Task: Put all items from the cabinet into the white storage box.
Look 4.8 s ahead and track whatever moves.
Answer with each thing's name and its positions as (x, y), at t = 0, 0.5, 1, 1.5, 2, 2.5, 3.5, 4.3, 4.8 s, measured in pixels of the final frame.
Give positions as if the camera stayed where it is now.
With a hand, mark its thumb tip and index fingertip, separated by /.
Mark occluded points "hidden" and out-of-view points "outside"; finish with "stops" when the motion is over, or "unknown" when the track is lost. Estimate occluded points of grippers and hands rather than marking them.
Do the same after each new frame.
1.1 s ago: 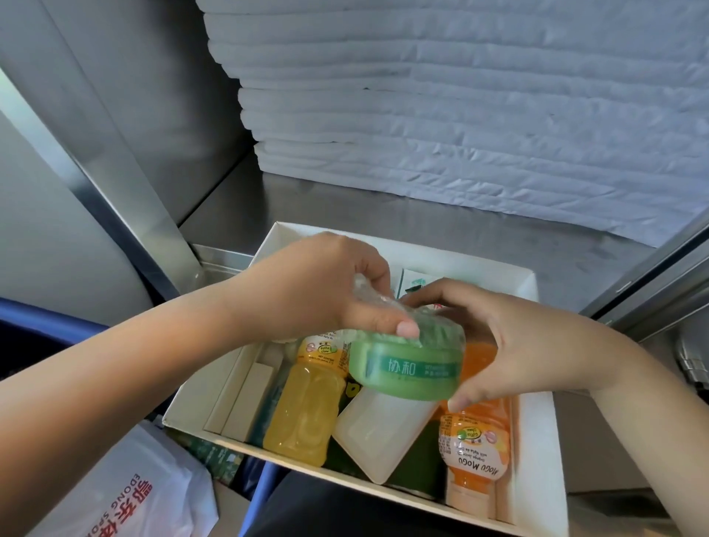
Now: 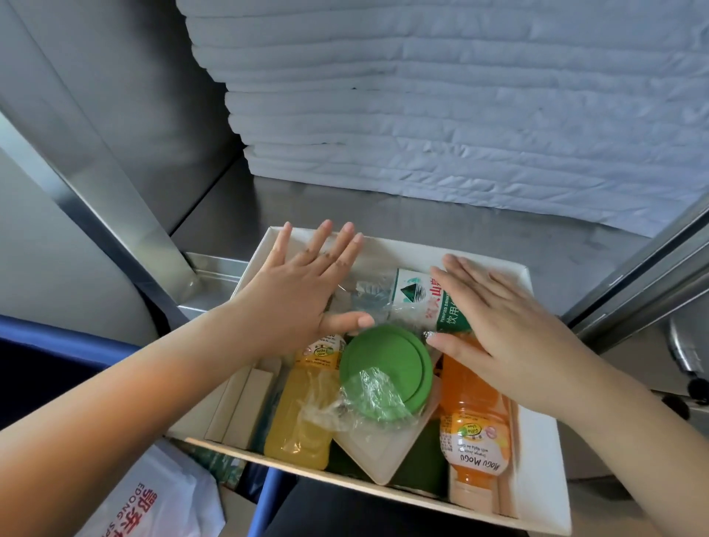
green round jar in plastic wrap: (385, 372) (385, 372) (385, 372) (378, 403) (375, 415) (374, 421) hidden hidden hidden
white storage box: (382, 379) (382, 379) (385, 412) (374, 460) (357, 433) (333, 421) hidden hidden hidden
left hand: (369, 317)/(358, 229) (360, 304)/(357, 226) (365, 303)/(354, 233) (306, 507)/(284, 467) (310, 485)/(279, 471) (306, 449)/(269, 458) unknown
right hand: (431, 335)/(436, 253) (425, 339)/(430, 258) (402, 508)/(445, 511) (394, 520)/(442, 512) (424, 506)/(424, 499) (499, 491)/(463, 495) unknown

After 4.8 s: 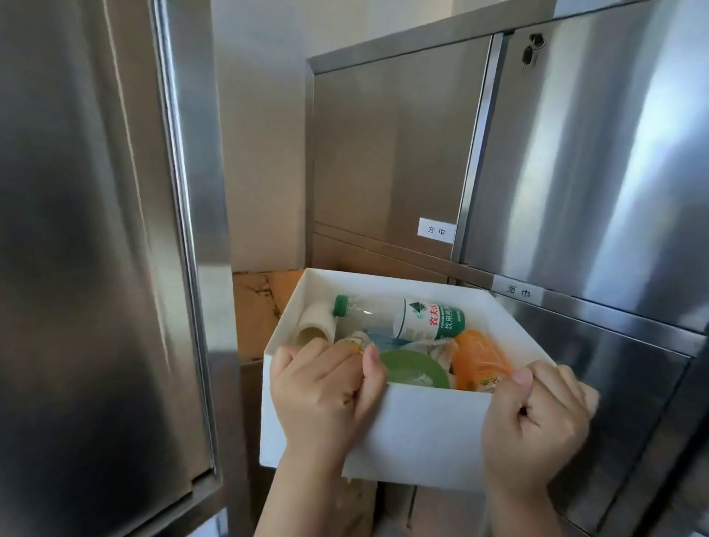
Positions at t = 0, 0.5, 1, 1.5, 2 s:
green round jar in plastic wrap: (411, 371) (357, 318) (342, 299) (315, 280) (290, 259)
white storage box: (404, 371) (355, 321) (340, 300) (318, 285) (292, 266)
left hand: (358, 328)/(353, 385) (320, 297)/(322, 332) (317, 292)/(312, 317) (318, 305)/(283, 280) (296, 274)/(264, 258)
right hand: (532, 363)/(509, 406) (416, 300)/(410, 329) (382, 278)/(376, 301) (335, 306)/(341, 273) (305, 286)/(309, 257)

